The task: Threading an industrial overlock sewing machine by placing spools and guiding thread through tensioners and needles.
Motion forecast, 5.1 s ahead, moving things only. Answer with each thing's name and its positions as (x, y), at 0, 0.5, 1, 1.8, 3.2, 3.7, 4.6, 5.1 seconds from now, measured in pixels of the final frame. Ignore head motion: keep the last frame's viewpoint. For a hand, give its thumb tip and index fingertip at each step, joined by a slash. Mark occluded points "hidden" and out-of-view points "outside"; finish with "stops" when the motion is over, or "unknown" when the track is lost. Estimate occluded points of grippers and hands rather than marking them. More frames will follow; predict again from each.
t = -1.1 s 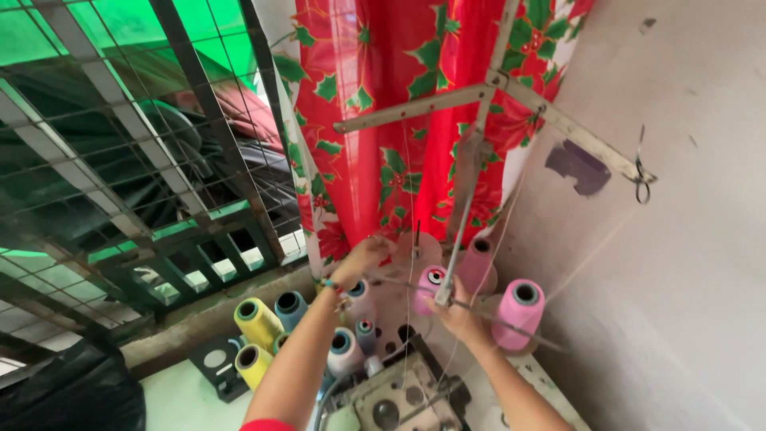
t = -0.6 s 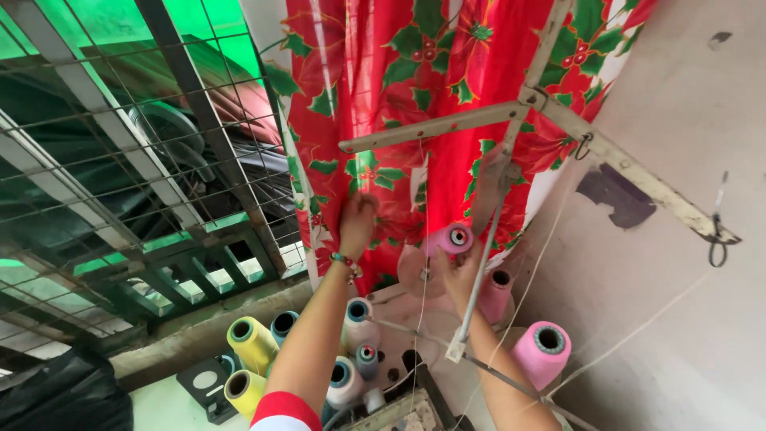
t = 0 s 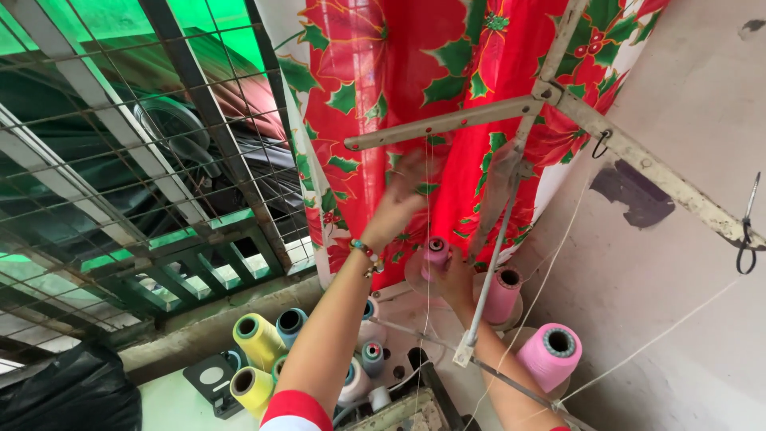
thin thread strand: (429, 215) (422, 224) (424, 224) (417, 214) (416, 229) (416, 218) hidden hidden
left hand: (427, 205)/(420, 153) (438, 220)/(442, 235) (408, 206)/(411, 221) (416, 234)/(400, 213) (402, 252)/(408, 244) (406, 221)/(407, 216) (320, 235)/(326, 227) unknown
right hand: (425, 261)/(447, 248) (459, 203)/(451, 207) (454, 257)/(466, 248) (402, 217)/(403, 212) (406, 229)/(402, 228) (414, 222)/(408, 225) (448, 243)/(455, 220) outside

